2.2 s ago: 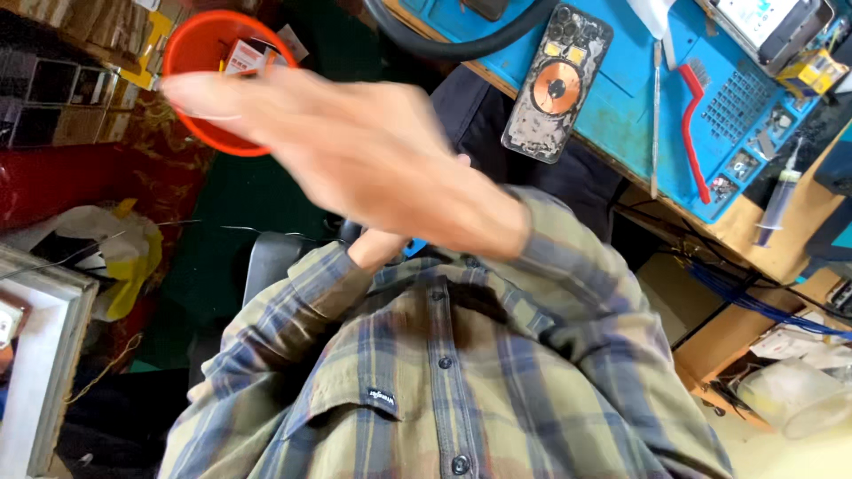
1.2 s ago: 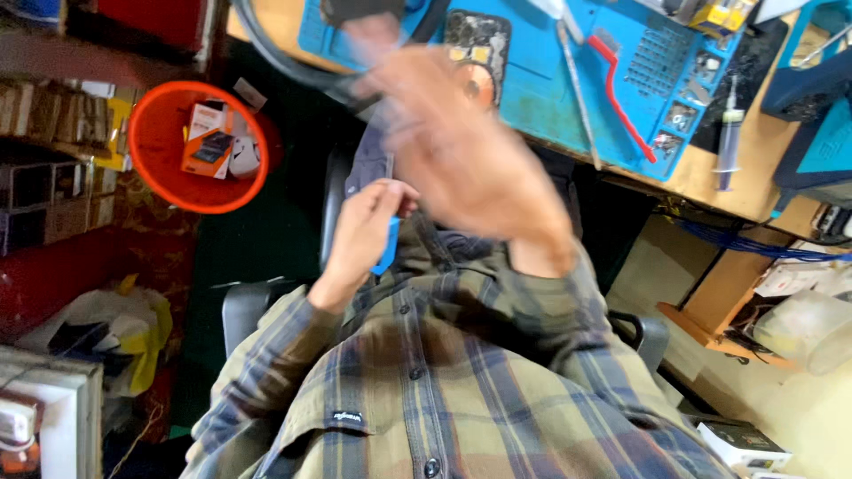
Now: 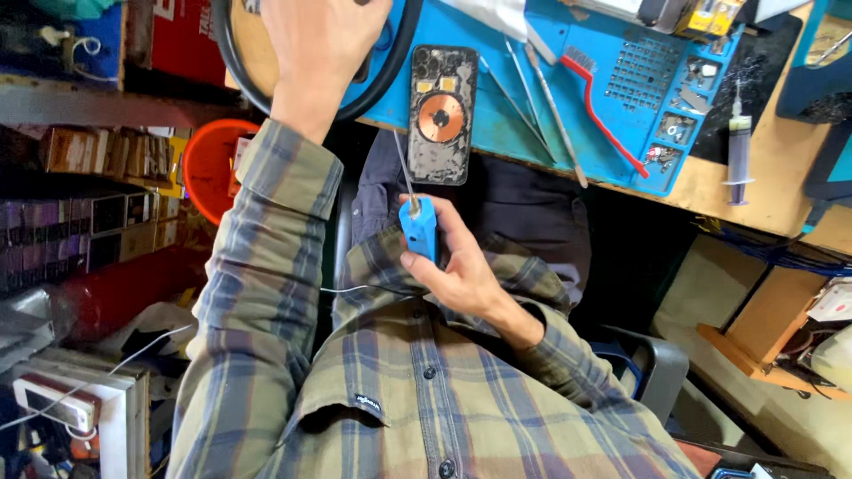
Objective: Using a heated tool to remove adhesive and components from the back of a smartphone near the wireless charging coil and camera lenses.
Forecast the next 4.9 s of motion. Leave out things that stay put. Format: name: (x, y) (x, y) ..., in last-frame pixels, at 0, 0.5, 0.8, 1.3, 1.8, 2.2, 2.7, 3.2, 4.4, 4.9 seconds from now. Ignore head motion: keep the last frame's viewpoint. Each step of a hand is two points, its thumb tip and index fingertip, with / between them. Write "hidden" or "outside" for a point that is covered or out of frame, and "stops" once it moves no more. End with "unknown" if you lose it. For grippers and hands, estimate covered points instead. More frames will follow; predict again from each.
smartphone with exposed copper coil: (441, 116) (441, 116) (442, 117) (437, 129) (341, 284) (342, 259) (245, 170) (226, 172) (202, 182) (193, 184)
blue corded tool with metal tip: (418, 229) (500, 214) (488, 201) (490, 208) (437, 213) (405, 155) (383, 250) (348, 265) (326, 280) (319, 280)
right hand: (404, 254)/(403, 201) (465, 201)/(473, 202) (463, 186)/(469, 167) (459, 193)/(466, 169) (396, 241)/(390, 218) (364, 175)/(366, 152) (373, 262)/(370, 223) (336, 278)/(339, 242) (317, 289)/(314, 256) (308, 288)/(307, 259)

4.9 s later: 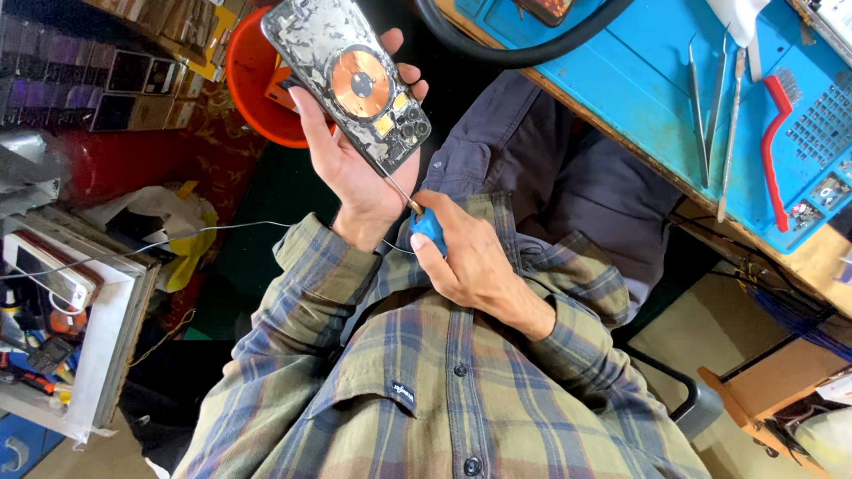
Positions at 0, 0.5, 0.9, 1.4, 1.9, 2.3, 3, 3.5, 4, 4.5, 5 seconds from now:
smartphone with exposed copper coil: (354, 79) (352, 90) (351, 92) (349, 91) (346, 100) (360, 104) (374, 105) (429, 136) (459, 164) (440, 107) (437, 102)
blue corded tool with metal tip: (427, 230) (435, 232) (432, 230) (429, 229) (429, 228) (427, 226) (480, 196) (515, 173) (569, 158) (572, 176) (502, 221)
left hand: (297, 103)/(367, 37) (272, 94)/(364, 18) (274, 91)/(367, 26) (275, 91)/(362, 29) (272, 110)/(347, 24) (287, 116)/(366, 31) (298, 99)/(403, 40) (342, 92)/(451, 56) (362, 103)/(424, 145) (362, 98)/(444, 79) (323, 89)/(437, 72)
right hand: (418, 235)/(415, 202) (422, 238)/(419, 205) (421, 236)/(416, 205) (419, 237)/(414, 203) (417, 236)/(413, 204) (416, 232)/(413, 199) (461, 211)/(461, 158) (477, 174)/(491, 149) (531, 160)/(541, 133) (573, 189)/(565, 130) (488, 227)/(482, 180)

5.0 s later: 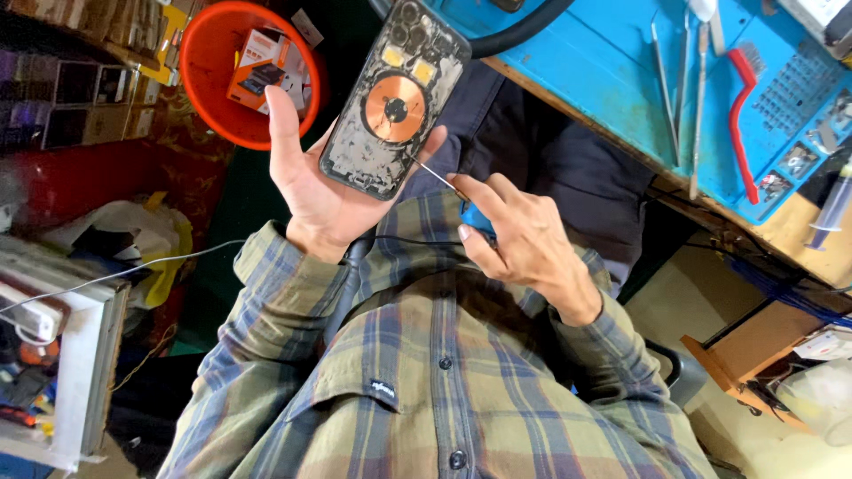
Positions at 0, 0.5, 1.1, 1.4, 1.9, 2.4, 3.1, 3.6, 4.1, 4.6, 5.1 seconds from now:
smartphone with exposed copper coil: (395, 104) (392, 105) (392, 108) (389, 105) (388, 107) (383, 102) (373, 98) (365, 93) (360, 89) (360, 92) (367, 90)
blue corded tool with metal tip: (477, 218) (473, 218) (465, 213) (471, 208) (468, 210) (462, 216) (458, 219) (451, 220) (447, 226) stops
left hand: (270, 101)/(395, 71) (311, 105)/(386, 77) (331, 113)/(394, 87) (329, 112)/(391, 87) (329, 115)/(380, 89) (323, 116)/(376, 89) (315, 115)/(353, 85) (305, 111)/(343, 74) (303, 110)/(340, 67) (302, 108)/(338, 74) (310, 104)/(352, 75)
right hand: (462, 226)/(453, 177) (459, 227)/(447, 177) (452, 226)/(439, 179) (458, 218)/(443, 176) (457, 220)/(439, 178) (447, 228)/(431, 187) (446, 231)/(432, 189) (438, 230)/(425, 192) (433, 237)/(422, 201) (437, 233)/(425, 197) (434, 238)/(420, 203)

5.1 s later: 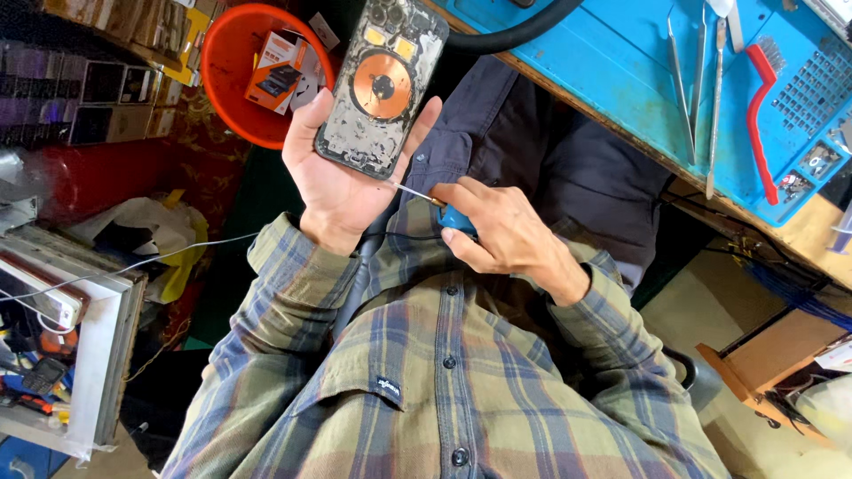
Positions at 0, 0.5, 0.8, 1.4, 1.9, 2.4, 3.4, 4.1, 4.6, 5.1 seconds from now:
smartphone with exposed copper coil: (382, 82) (386, 88) (389, 91) (392, 91) (390, 89) (393, 92) (392, 90) (405, 93) (367, 120) (367, 122)
blue corded tool with metal tip: (457, 220) (459, 207) (454, 209) (456, 210) (452, 216) (448, 212) (445, 217) (478, 174) (488, 155) (446, 230)
left hand: (325, 95)/(367, 68) (328, 98)/(370, 65) (333, 100)/(381, 70) (336, 99)/(374, 79) (333, 98)/(379, 76) (334, 96)/(386, 72) (334, 99)/(378, 70) (366, 137)/(376, 55) (265, 100)/(350, 30) (260, 109)/(322, 36)
right hand: (445, 231)/(432, 197) (447, 216)/(435, 179) (442, 219)/(428, 185) (444, 221)/(430, 188) (441, 226)/(426, 191) (435, 226)/(423, 191) (432, 231)/(419, 195) (442, 182)/(454, 139) (477, 171)/(475, 104) (437, 238)/(427, 201)

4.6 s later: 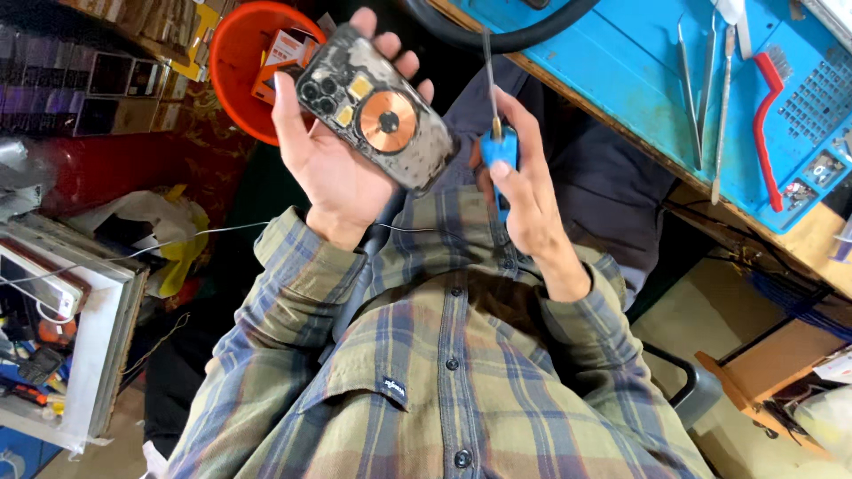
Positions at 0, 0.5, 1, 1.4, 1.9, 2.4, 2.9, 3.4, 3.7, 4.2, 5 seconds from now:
blue corded tool with metal tip: (499, 153) (454, 227) (453, 223) (450, 221) (444, 221) (444, 219) (445, 218) (443, 217) (435, 215) stops
left hand: (281, 91)/(367, 24) (276, 99)/(340, 29) (285, 101)/(339, 32) (292, 105)/(344, 34) (297, 107)/(344, 38) (303, 107)/(350, 38) (306, 108)/(352, 40) (301, 108)/(347, 38) (295, 109)/(341, 41) (301, 113)/(342, 42) (304, 113)/(348, 45)
right hand: (488, 168)/(487, 102) (445, 235)/(435, 198) (444, 228)/(428, 195) (441, 226)/(426, 192) (433, 228)/(419, 191) (433, 224)/(417, 193) (434, 223)/(416, 191) (432, 223)/(417, 190) (425, 223)/(416, 187) (423, 219)/(415, 183) (422, 220)/(409, 188)

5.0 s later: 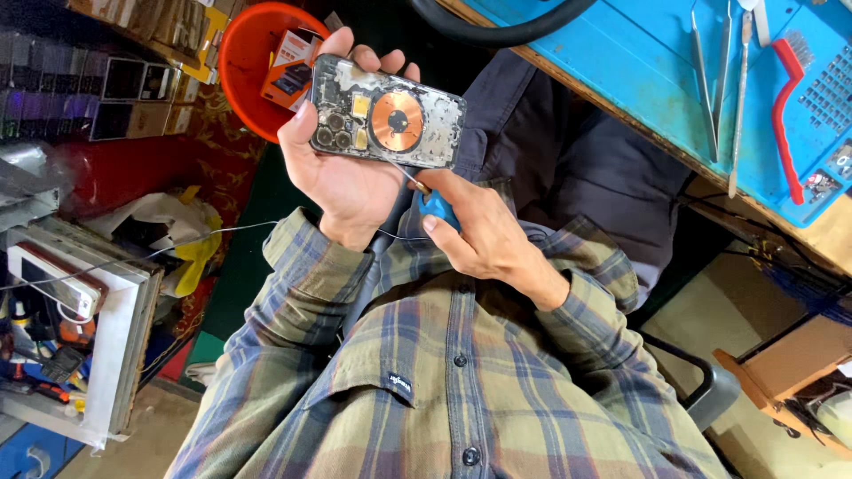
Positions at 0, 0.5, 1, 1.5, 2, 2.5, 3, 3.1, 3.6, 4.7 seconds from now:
smartphone with exposed copper coil: (390, 116) (408, 119) (487, 185) (377, 107) (378, 108) (383, 110) (382, 109) (383, 109) (373, 108) (381, 112)
blue corded tool with metal tip: (437, 209) (516, 174) (608, 125) (486, 209) (458, 223) (457, 224) (453, 221) (454, 221) (488, 231) (483, 222)
left hand: (308, 112)/(350, 42) (318, 102)/(356, 41) (446, 181)/(517, 155) (278, 104)/(379, 27) (285, 115)/(355, 31) (289, 107)/(359, 32) (289, 106)/(357, 31) (289, 103)/(356, 28) (256, 99)/(352, 22) (285, 91)/(366, 24)
right hand: (428, 218)/(415, 186) (495, 168)/(500, 136) (552, 140)/(568, 98) (483, 214)/(467, 171) (449, 228)/(442, 199) (446, 228)/(437, 202) (447, 227)/(436, 200) (447, 227)/(436, 199) (479, 234)/(471, 206) (471, 226)/(462, 196)

